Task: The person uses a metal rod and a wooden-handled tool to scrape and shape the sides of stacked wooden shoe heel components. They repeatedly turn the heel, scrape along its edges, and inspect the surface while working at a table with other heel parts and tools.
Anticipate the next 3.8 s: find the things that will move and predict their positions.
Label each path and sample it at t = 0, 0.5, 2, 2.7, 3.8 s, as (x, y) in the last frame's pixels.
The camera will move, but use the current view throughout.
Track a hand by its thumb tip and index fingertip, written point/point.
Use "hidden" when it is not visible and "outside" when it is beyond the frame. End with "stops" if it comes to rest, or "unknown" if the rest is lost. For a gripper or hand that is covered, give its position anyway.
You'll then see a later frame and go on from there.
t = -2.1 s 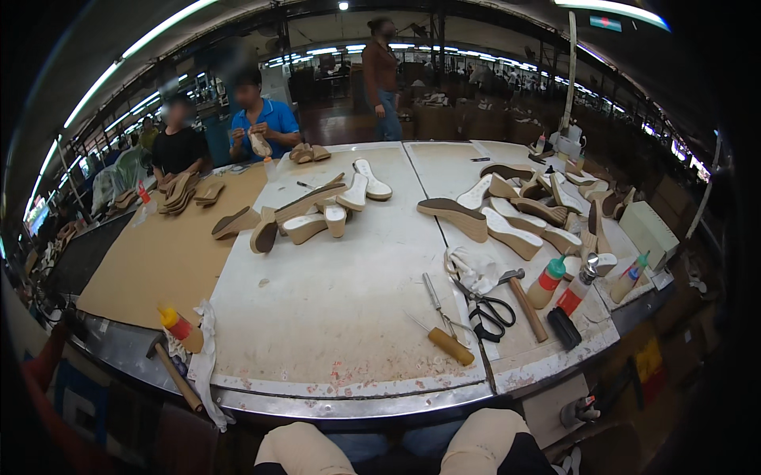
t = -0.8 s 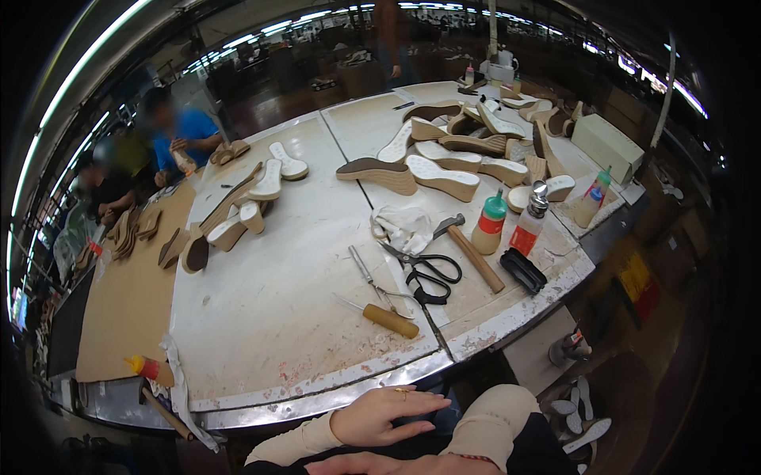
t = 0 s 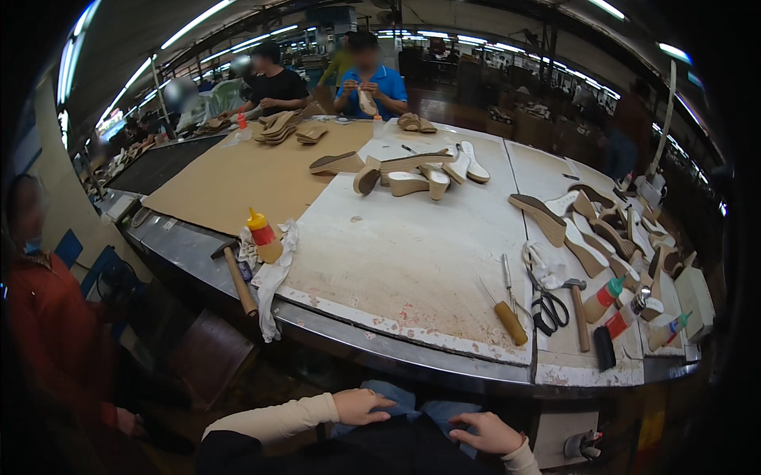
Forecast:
jute-wrapped wedge sole: (339, 164) (339, 164) (339, 164) (341, 161) (360, 200)
left hand: (388, 418)/(396, 403) (411, 408)/(404, 395) (395, 411)/(413, 397) (342, 172)/(342, 164) (354, 214)/(367, 211)
right hand: (451, 434)/(452, 423) (449, 404)/(470, 401) (471, 383)/(477, 374) (490, 352)/(498, 345) (490, 352)/(500, 343)

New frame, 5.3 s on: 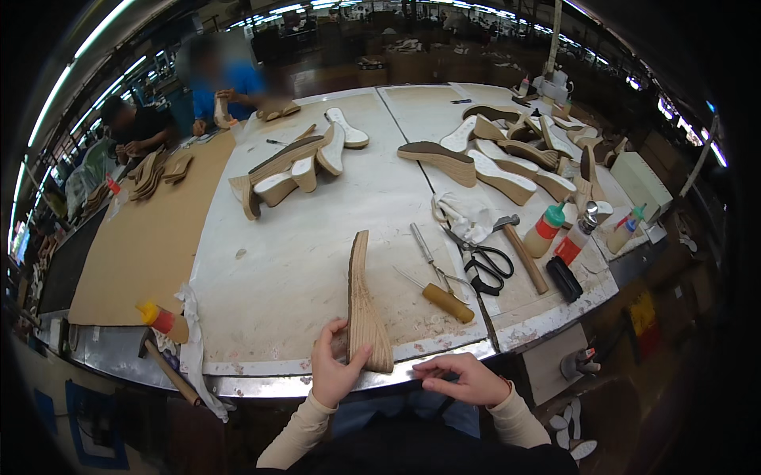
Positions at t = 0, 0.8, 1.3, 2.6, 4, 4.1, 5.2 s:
jute-wrapped wedge sole: (364, 311) (356, 309) (352, 287) (343, 277) (339, 289) (340, 288) (336, 283)
awl with silver metal rod handle: (422, 245) (423, 246) (418, 222) (403, 278) (404, 286) stops
left hand: (365, 348)/(342, 322) (354, 270)/(345, 223) (343, 258)/(331, 233) (354, 284)/(333, 232) (340, 288)/(320, 232) (343, 293)/(320, 229) (350, 289)/(323, 227)
right hand: (426, 387)/(417, 371) (438, 272)/(440, 265) (393, 256)/(395, 245) (370, 290)/(374, 286) stops

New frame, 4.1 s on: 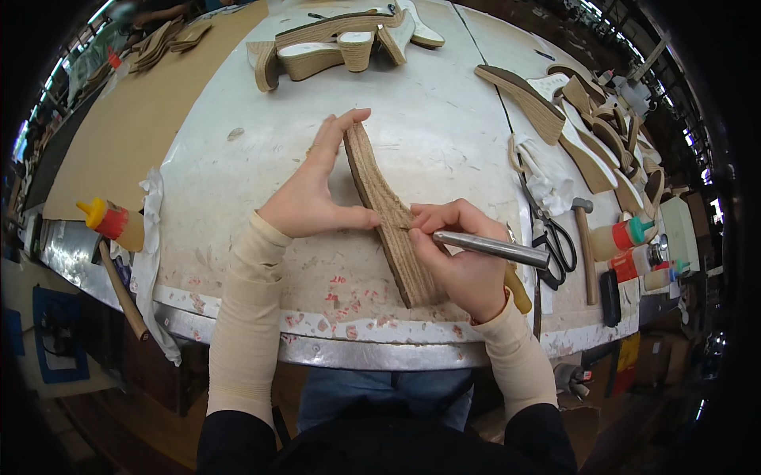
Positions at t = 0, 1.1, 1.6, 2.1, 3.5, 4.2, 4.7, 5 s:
awl with silver metal rod handle: (484, 246) (483, 248) (488, 242) (486, 241) (488, 240) (496, 207) (482, 202) (485, 203)
left hand: (376, 219)/(367, 115) (388, 216)/(372, 114) (386, 211)/(372, 118) (390, 212)/(372, 114) (388, 212)/(370, 119) (390, 211)/(369, 119) (390, 217)/(367, 118) (398, 219)/(366, 123)
right hand: (416, 232)/(426, 229) (416, 224)/(428, 225) (417, 222)/(428, 220) (417, 223)/(427, 221) (418, 226)/(430, 219) (420, 209)/(442, 194) stops

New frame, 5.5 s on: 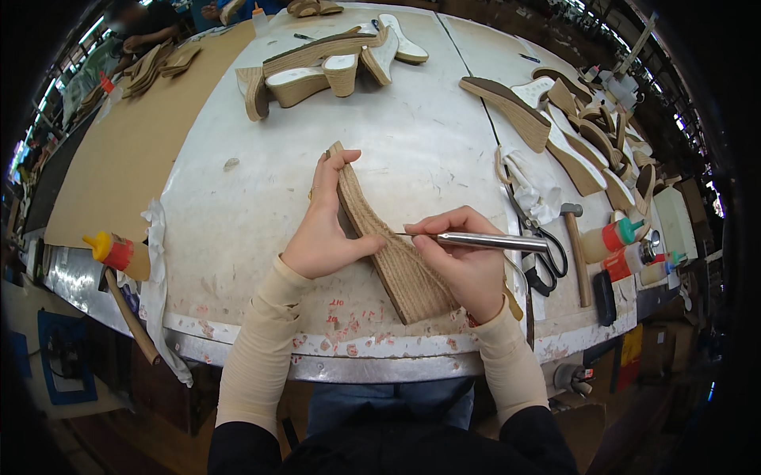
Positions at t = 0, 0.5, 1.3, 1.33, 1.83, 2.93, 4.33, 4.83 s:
awl with silver metal rod handle: (484, 241) (473, 250) (475, 259) (475, 257) (469, 200) (481, 234) (476, 229) (474, 231)
left hand: (379, 240)/(353, 154) (375, 239)/(356, 152) (380, 243)/(357, 158) (380, 244)/(358, 158) (385, 246)/(361, 159) (387, 269)/(383, 235) (376, 237)/(382, 231) (376, 237)/(378, 230)
right hand: (418, 240)/(431, 228) (408, 242)/(418, 239) (410, 244)/(422, 242) (409, 243)/(422, 241) (415, 219)/(429, 202) (416, 233)/(433, 223) (409, 233)/(429, 222) (409, 233)/(429, 223)

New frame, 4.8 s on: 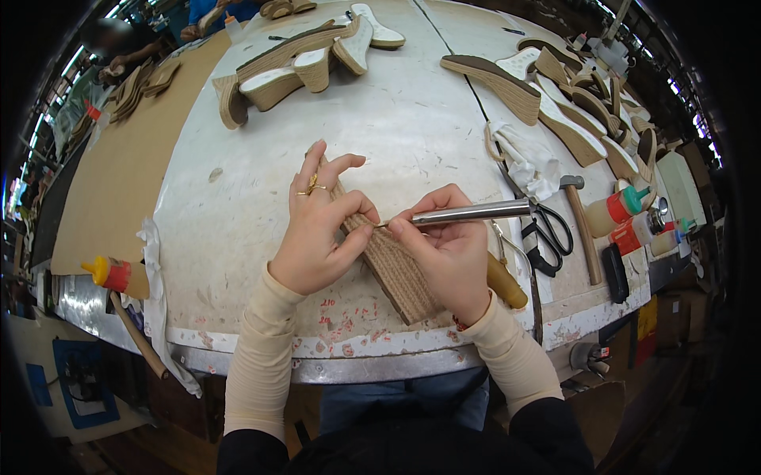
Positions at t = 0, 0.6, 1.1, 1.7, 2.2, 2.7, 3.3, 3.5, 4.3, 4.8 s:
jute-wrapped wedge sole: (379, 246) (375, 243) (376, 241) (377, 251) (378, 250) (374, 251) (374, 252) (373, 250) (362, 251) (360, 252)
awl with silver metal rod handle: (464, 215) (468, 210) (452, 181) (506, 247) (498, 292) (483, 302) (486, 297) (478, 298) (503, 316) (499, 327)
left hand: (362, 231)/(363, 224) (363, 237)/(366, 227) (368, 241)/(370, 228) (372, 231)/(368, 184) (391, 240)/(321, 151) (390, 244)/(315, 157) (390, 244)/(313, 157) (390, 244)/(314, 159) (409, 287)/(415, 255) (411, 277)/(414, 260)
right hand: (394, 224)/(414, 211) (402, 219)/(419, 209) (398, 210)/(415, 193) (442, 235)/(460, 225) (436, 269)/(456, 264) (425, 273)/(439, 276) (429, 268)/(443, 273) (423, 268)/(437, 273) (445, 292)/(462, 293) (443, 296)/(460, 297)

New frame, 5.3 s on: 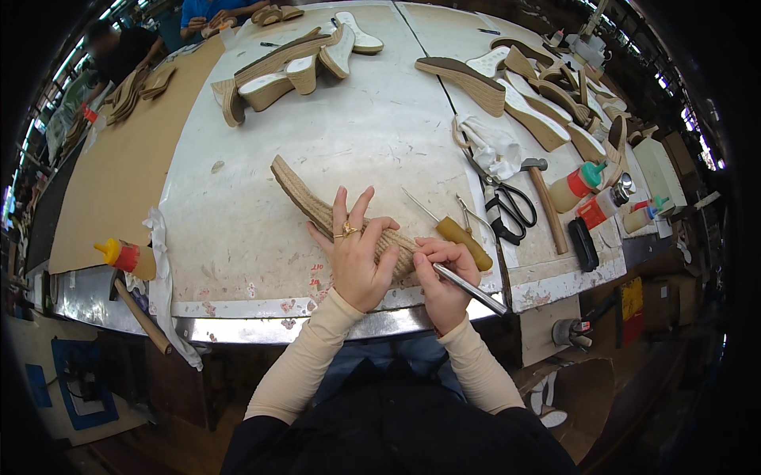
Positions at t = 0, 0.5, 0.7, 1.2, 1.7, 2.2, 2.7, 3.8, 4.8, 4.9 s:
awl with silver metal rod handle: (465, 286) (470, 279) (470, 280) (472, 279) (471, 271) (472, 278) stops

